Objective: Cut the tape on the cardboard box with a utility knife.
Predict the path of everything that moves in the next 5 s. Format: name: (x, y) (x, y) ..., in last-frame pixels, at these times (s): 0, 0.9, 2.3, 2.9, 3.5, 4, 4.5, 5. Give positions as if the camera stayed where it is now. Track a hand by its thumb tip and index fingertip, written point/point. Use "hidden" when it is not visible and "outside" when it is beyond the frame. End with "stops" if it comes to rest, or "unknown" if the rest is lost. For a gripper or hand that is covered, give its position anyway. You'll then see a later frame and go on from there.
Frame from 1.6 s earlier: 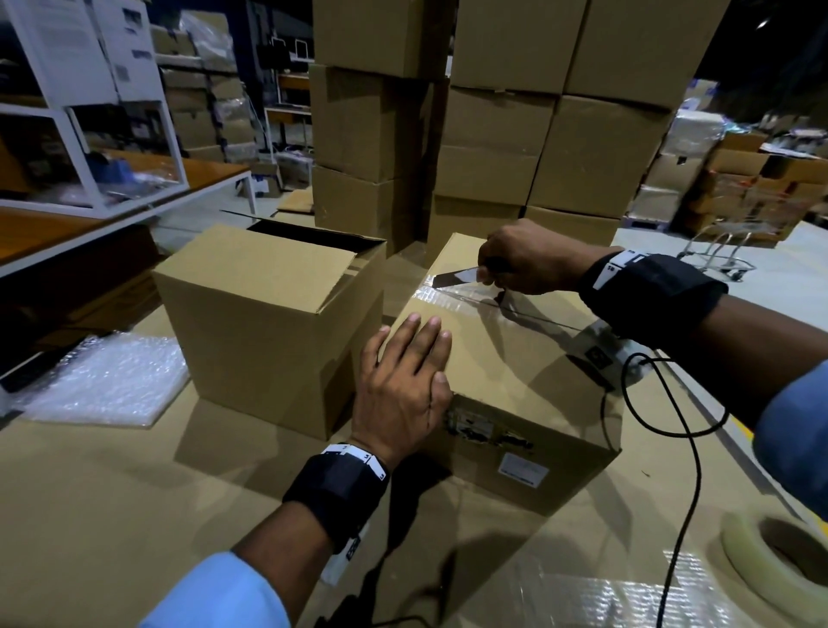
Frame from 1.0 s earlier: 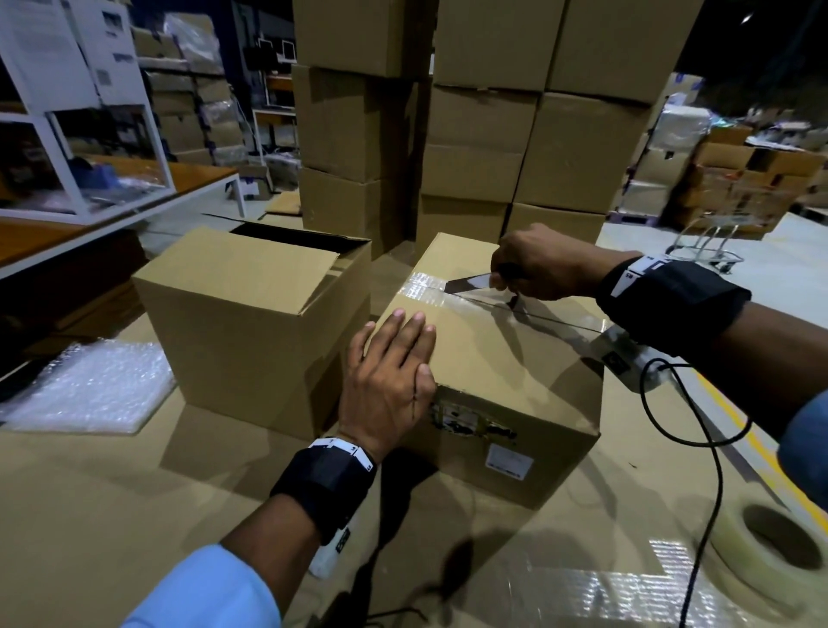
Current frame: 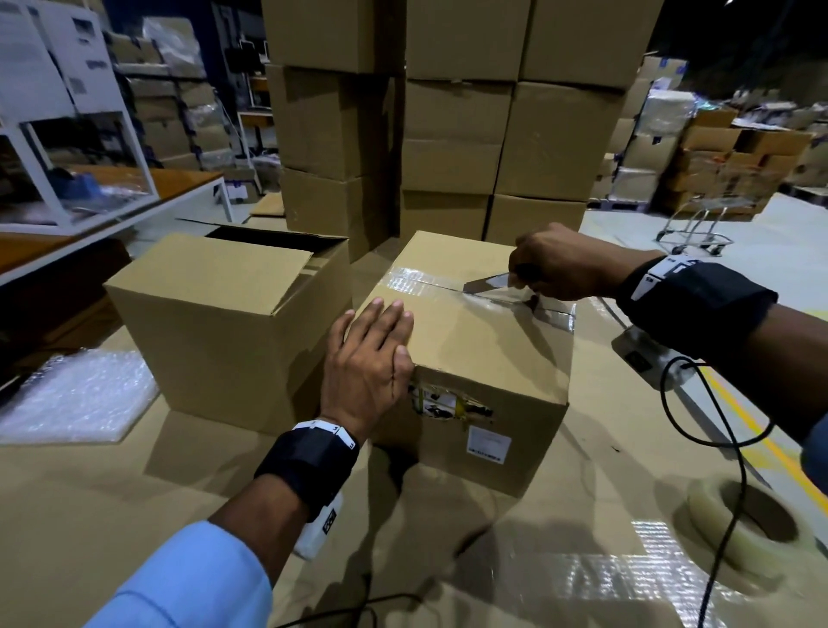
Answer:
utility knife blade: (499, 281) (557, 289) (609, 303) (620, 314) (616, 314) stops
left hand: (398, 339)/(403, 313) (413, 321)/(414, 302) (514, 330)/(503, 306) (519, 332)/(506, 305) (553, 311)/(532, 295) stops
right hand: (520, 276)/(516, 283) (579, 284)/(575, 295) (634, 302)/(630, 312) (638, 313)/(639, 325) (629, 317)/(616, 333) (620, 318)/(605, 327) (621, 323)/(609, 333) (623, 317)/(613, 325)

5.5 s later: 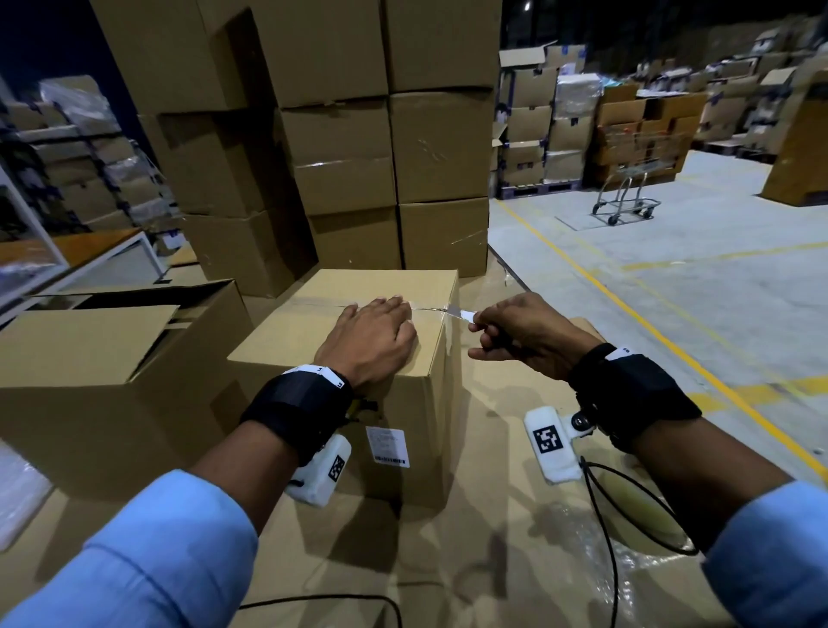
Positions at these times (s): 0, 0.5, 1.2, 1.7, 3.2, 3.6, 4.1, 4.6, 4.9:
taped cardboard box with white label: (362, 382) (362, 382) (362, 382) (359, 384) (367, 380) (363, 378) (368, 374) (366, 373) (378, 365)
utility knife blade: (468, 316) (450, 342) (466, 341) (454, 288) (401, 282) (405, 273) (346, 312) (391, 294) (418, 280)
left hand: (409, 321)/(408, 304) (406, 319)/(408, 304) (397, 310)/(395, 330) (393, 309)/(389, 336) (321, 317)/(352, 312) (374, 309)/(368, 349) (317, 312)/(338, 306) (317, 333)/(335, 313) (344, 340)/(348, 313)
right hand: (479, 321)/(476, 330) (459, 343)/(455, 352) (482, 343)/(477, 357) (466, 294)/(459, 311) (408, 288)/(406, 292) (415, 278)/(410, 289) (356, 320)/(354, 320) (406, 307)/(404, 308) (430, 288)/(430, 293)

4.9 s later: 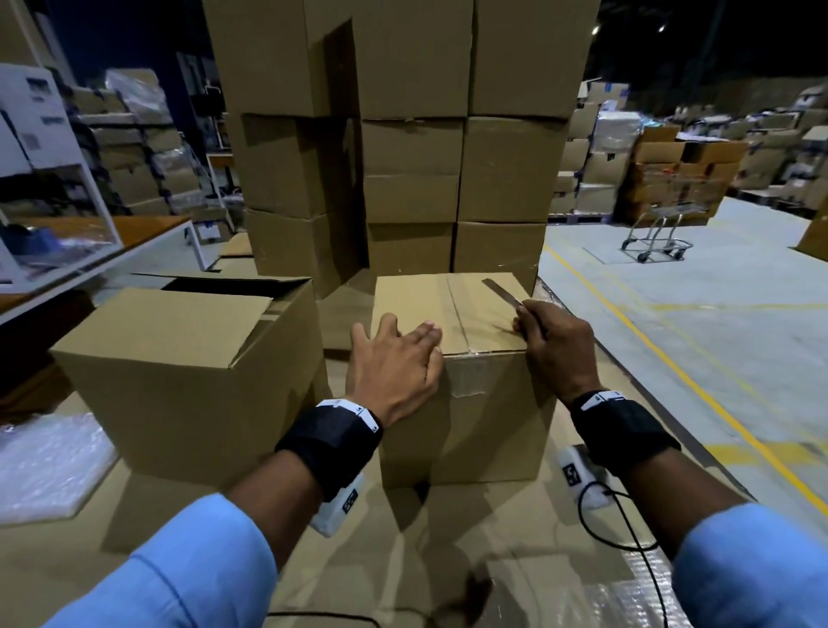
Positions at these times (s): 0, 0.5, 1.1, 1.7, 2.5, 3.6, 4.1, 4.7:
utility knife blade: (510, 299) (503, 293) (492, 292) (526, 360) (528, 375) (523, 369) (517, 364) (502, 364)
left hand: (437, 349)/(436, 324) (440, 343)/(445, 322) (451, 334)/(450, 318) (453, 342)/(452, 317) (455, 345)/(454, 318) (451, 342)/(451, 317) (447, 338)/(451, 316) (439, 327)/(445, 314)
right hand: (523, 309)/(519, 314) (515, 303)/(511, 307) (505, 300)/(500, 303) (534, 372)/(516, 384) (534, 385)/(516, 394) (529, 379)/(514, 388) (521, 372)/(512, 379) (505, 373)/(497, 377)

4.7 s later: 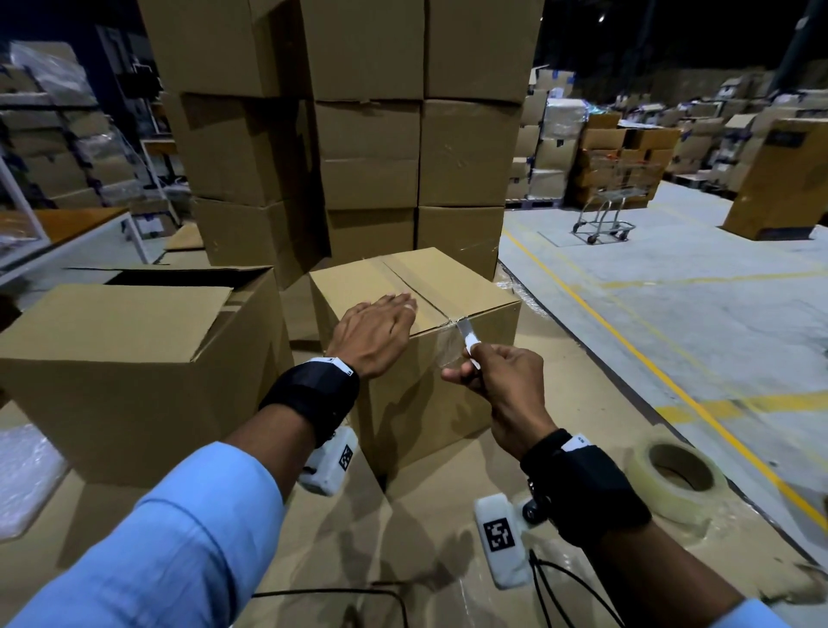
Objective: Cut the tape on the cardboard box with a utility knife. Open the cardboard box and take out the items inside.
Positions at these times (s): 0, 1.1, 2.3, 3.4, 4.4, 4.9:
utility knife blade: (471, 341) (453, 343) (510, 379) (533, 465) (580, 516) (590, 524)
left hand: (409, 308)/(413, 296) (408, 307)/(409, 292) (424, 324)/(406, 295) (487, 470)/(493, 426) (526, 521)/(526, 471) (477, 422)/(470, 364)
right hand: (474, 349)/(467, 354) (458, 349)/(452, 354) (516, 387)/(514, 382) (555, 487)/(533, 465) (600, 551)/(584, 516) (508, 411)/(498, 383)

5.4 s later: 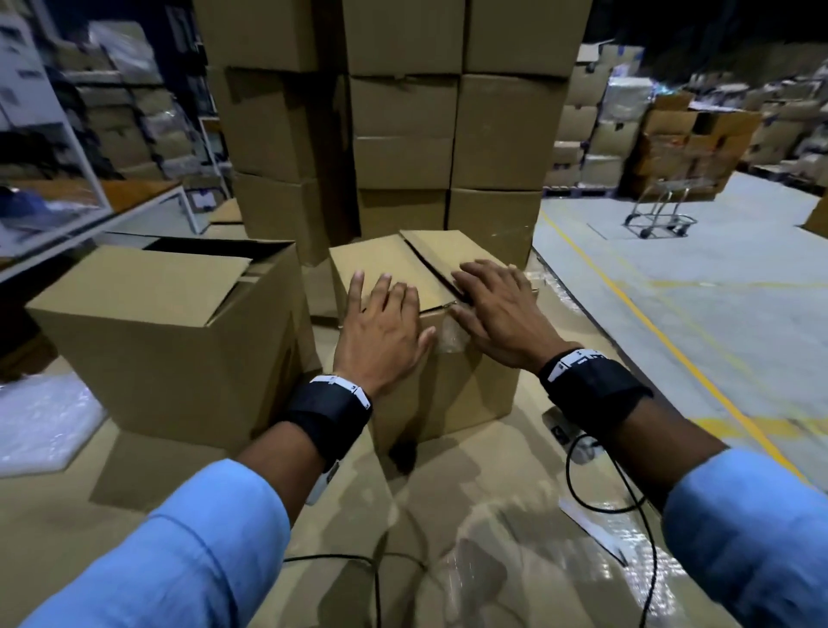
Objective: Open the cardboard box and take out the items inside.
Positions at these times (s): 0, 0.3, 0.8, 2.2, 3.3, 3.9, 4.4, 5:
taped cardboard box with white label: (433, 337) (424, 333) (399, 342) (398, 345) (406, 343) (411, 342) (424, 336) (431, 329)
left hand: (430, 328)/(406, 287) (408, 325)/(390, 297) (386, 317)/(366, 291) (393, 327)/(377, 298) (410, 343)/(425, 290) (383, 332)/(374, 269) (415, 310)/(385, 238) (423, 308)/(397, 260)
right hand: (454, 308)/(456, 277) (446, 305)/(444, 275) (401, 318)/(422, 292) (472, 296)/(484, 303) (434, 323)/(444, 294) (450, 317)/(462, 296) (478, 317)/(487, 295) (494, 317)/(502, 297)

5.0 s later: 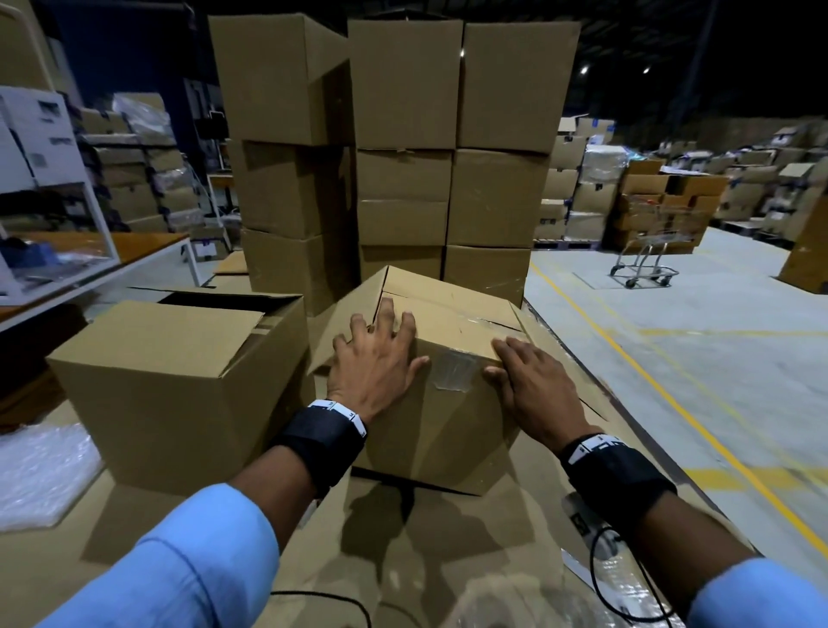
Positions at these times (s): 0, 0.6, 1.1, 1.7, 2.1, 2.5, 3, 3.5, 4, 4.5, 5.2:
taped cardboard box with white label: (433, 379) (416, 392) (414, 402) (411, 397) (411, 397) (411, 397) (411, 397) (413, 396) (401, 397) (405, 407) (413, 401)
left hand: (426, 359)/(401, 315) (387, 381)/(373, 348) (386, 386)/(370, 355) (405, 353)/(381, 335) (403, 352)/(381, 324) (401, 343)/(383, 323) (402, 346)/(382, 321) (401, 344)/(378, 311) (390, 262)/(366, 305) (410, 399)/(383, 356) (398, 422)/(373, 379)
right hand: (492, 368)/(498, 349) (454, 374)/(458, 355) (454, 383)/(458, 362) (452, 383)/(456, 359) (447, 376)/(453, 355) (428, 346)/(434, 322) (414, 349)/(426, 316) (410, 330)/(432, 316) (415, 259)/(441, 282) (421, 398)/(428, 362) (442, 426)/(450, 373)

